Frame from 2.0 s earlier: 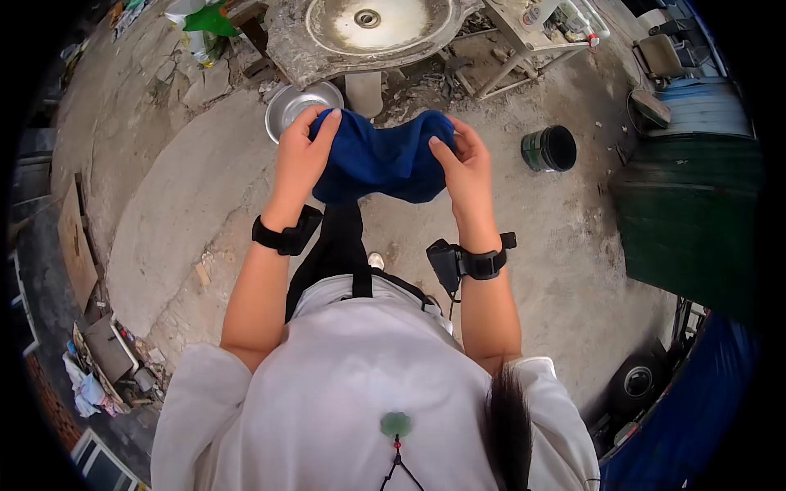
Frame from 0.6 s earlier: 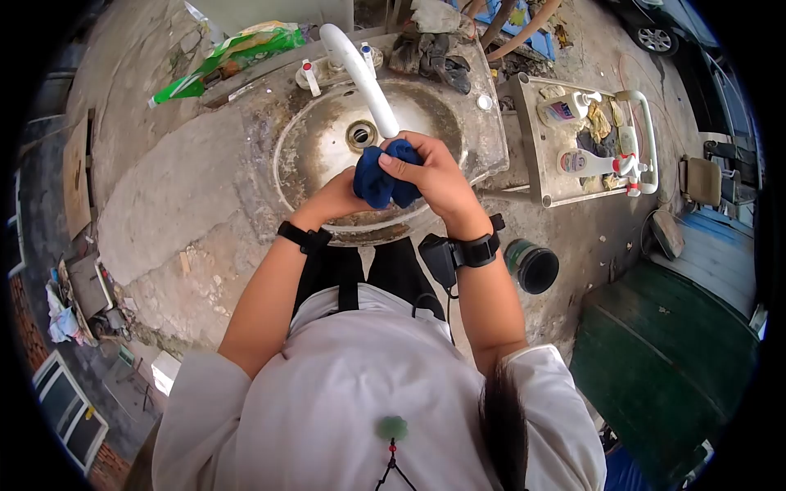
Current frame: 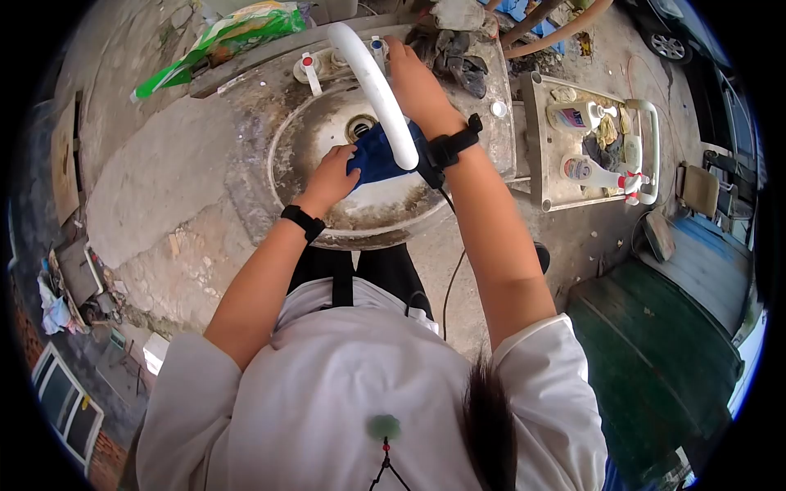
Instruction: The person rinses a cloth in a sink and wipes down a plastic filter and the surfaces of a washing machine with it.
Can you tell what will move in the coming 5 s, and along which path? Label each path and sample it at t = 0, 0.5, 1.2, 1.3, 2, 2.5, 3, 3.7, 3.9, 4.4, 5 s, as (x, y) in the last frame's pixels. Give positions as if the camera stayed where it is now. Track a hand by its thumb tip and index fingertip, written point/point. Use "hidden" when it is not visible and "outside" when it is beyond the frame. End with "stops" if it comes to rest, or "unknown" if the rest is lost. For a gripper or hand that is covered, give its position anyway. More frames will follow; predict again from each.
blue cloth: (378, 157) (409, 133) (409, 133) (409, 133) (409, 133) (409, 133) (409, 133) (386, 154) (382, 162) (386, 158) (385, 144)
left hand: (359, 169)/(355, 148) (397, 150)/(404, 154) (383, 138)/(401, 150) (384, 134)/(402, 147) (385, 133)/(403, 141) (391, 139)/(396, 145) (380, 148)/(377, 146) (355, 212)/(369, 175) (369, 214)/(373, 173) (381, 212)/(370, 187) (375, 205)/(374, 175)
right hand: (371, 75)/(388, 44) (387, 69)/(377, 38) (382, 142)/(374, 161) (378, 141)/(369, 162) (394, 125)/(392, 144) (393, 140)/(398, 137) (388, 148)/(386, 152) (389, 161)/(391, 127) (390, 163)/(390, 150) (391, 151)/(389, 135) (386, 166)/(382, 139)

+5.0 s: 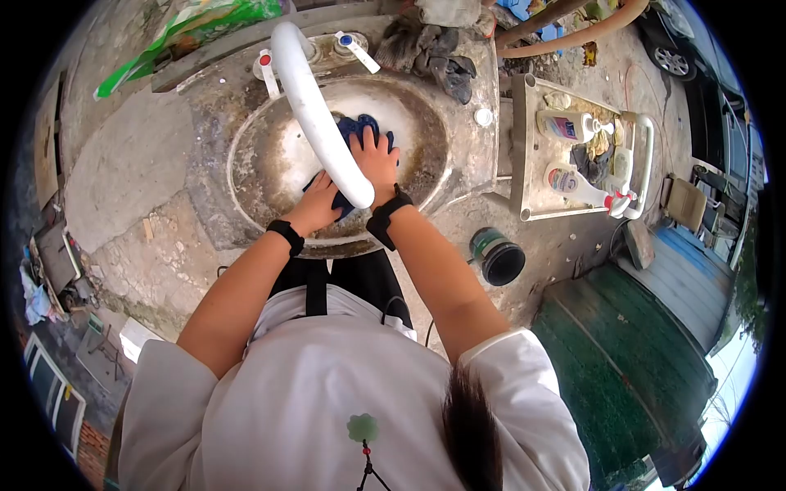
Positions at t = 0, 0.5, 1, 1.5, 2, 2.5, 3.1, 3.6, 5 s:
blue cloth: (354, 147) (351, 148) (369, 162) (349, 161) (359, 171) (334, 170) (333, 174) (329, 165) (336, 181)
left hand: (341, 210)/(342, 177) (333, 130)/(348, 135) (348, 133)/(368, 151) (337, 140)/(329, 138) (335, 197)/(329, 172) (339, 215)/(345, 192) (342, 217)/(346, 191) (342, 216)/(346, 191) (338, 230)/(341, 205)
right hand: (355, 168)/(353, 139) (331, 162)/(357, 140) (354, 151)/(354, 151) (352, 156)/(347, 166) (373, 151)/(379, 127) (345, 181)/(333, 161) (348, 172)/(348, 165) (334, 181)/(338, 169) (354, 165)/(360, 156)

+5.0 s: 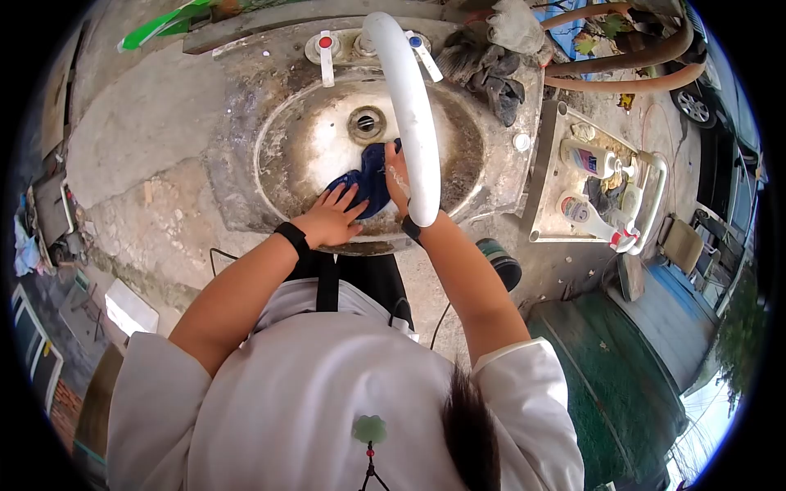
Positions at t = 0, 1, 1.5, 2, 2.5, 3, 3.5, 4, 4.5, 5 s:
blue cloth: (368, 180) (361, 180) (354, 183) (360, 182) (372, 161) (361, 191) (379, 183) (381, 181) (371, 168) (380, 167)
left hand: (360, 229)/(365, 203) (360, 234)/(363, 205) (356, 234)/(364, 205) (355, 234)/(363, 206) (356, 224)/(361, 198) (367, 147)/(382, 166) (373, 143)/(397, 166) (385, 153)/(380, 160) (365, 132)/(391, 151) (385, 140)/(395, 149)
right hand: (385, 165)/(392, 157) (376, 173)/(375, 164) (364, 176)/(362, 168) (382, 173)/(378, 165) (387, 155)/(393, 132) (362, 179)/(378, 159) (369, 184)/(388, 150) (396, 154)/(385, 159) (357, 167)/(372, 146) (375, 150)/(387, 134)

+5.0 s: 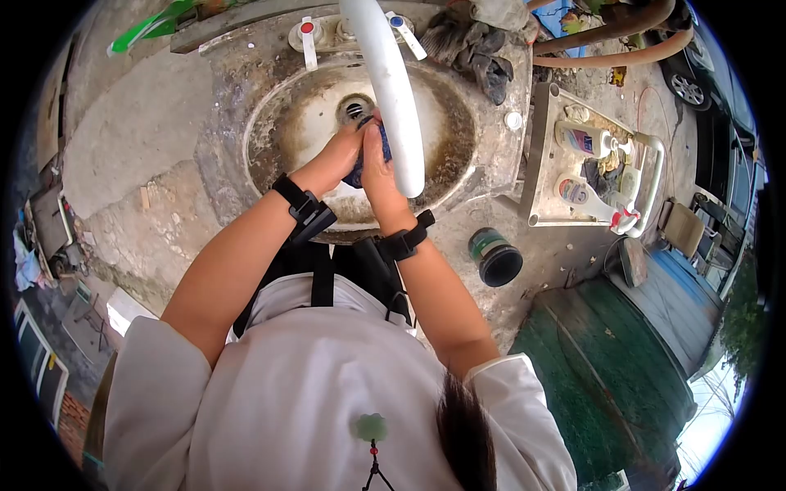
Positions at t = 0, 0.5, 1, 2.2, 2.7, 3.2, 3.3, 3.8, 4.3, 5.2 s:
blue cloth: (368, 150) (381, 152) (378, 147) (382, 156) (335, 171) (362, 183) (361, 192) (352, 195) (322, 203) (253, 252)
curved white faucet spout: (392, 88) (392, 88) (392, 88) (392, 88) (403, 82) (414, 62) stops
left hand: (372, 122)/(384, 132) (396, 204)/(398, 150) (393, 187)/(396, 161) (400, 191)/(403, 155) (348, 198)/(346, 161) (377, 212)/(382, 202) (382, 216)/(382, 207) (362, 227)/(368, 212) (330, 230)/(329, 219) (243, 278)/(271, 244)
right hand: (363, 132)/(374, 116) (361, 165)/(372, 131) (359, 158)/(373, 143) (385, 123)/(418, 78) (378, 94)/(397, 59) (355, 180)/(352, 153) (352, 188)/(353, 165) (331, 180)/(348, 180) (316, 183)/(328, 193) (269, 267)/(278, 252)

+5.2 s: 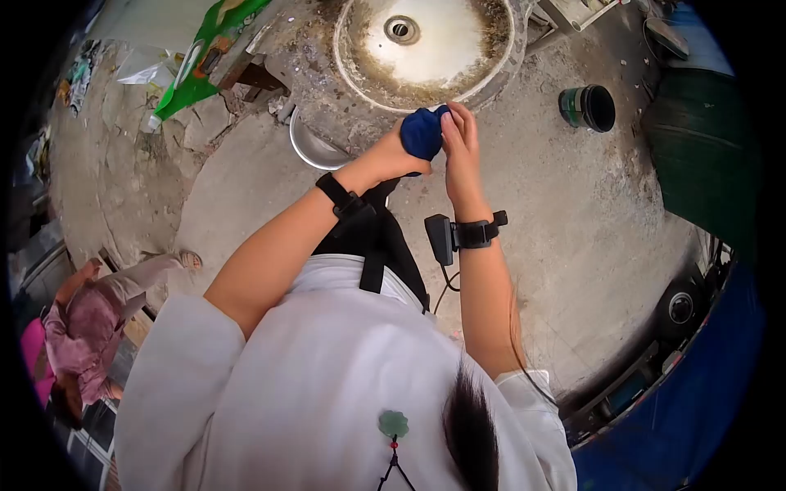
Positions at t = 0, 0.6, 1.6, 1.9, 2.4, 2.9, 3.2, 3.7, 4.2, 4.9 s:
blue cloth: (422, 133) (226, 149) hidden hidden hidden hidden hidden hidden hidden hidden
left hand: (430, 171)/(431, 130) (211, 154)/(219, 127) unknown
right hand: (449, 113)/(445, 109) (235, 139)/(261, 131) unknown

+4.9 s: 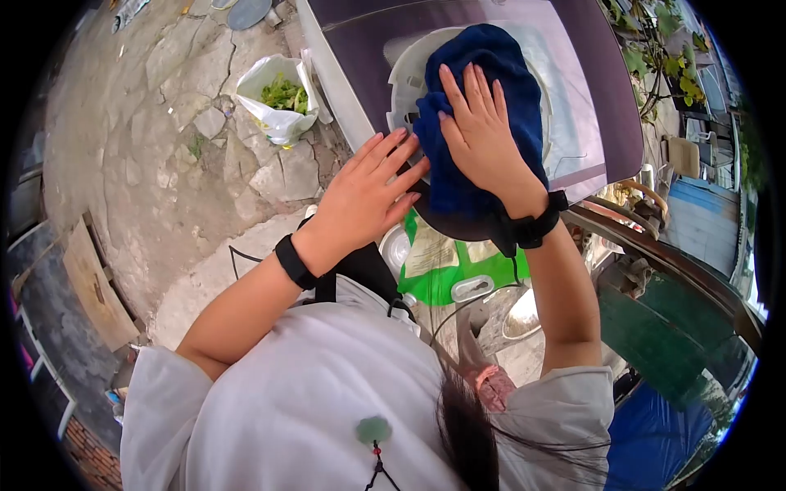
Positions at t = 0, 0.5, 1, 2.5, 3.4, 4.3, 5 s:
blue cloth: (485, 123) (475, 147) (462, 132) (470, 112) (497, 121) (452, 104) (443, 145)
round white plastic filter: (467, 110) (465, 111) (465, 103) (466, 93) (469, 89) (461, 85) (466, 95)
left hand: (413, 196)/(424, 164) (404, 189)/(418, 161) (405, 180)/(422, 145) (403, 163)/(422, 125) stops
right hand: (442, 116)/(446, 69) (474, 161)/(489, 112) (457, 155)/(459, 102) (497, 146)/(474, 100) (531, 104)/(533, 70) (434, 45)/(433, 8) (451, 108)/(431, 81)

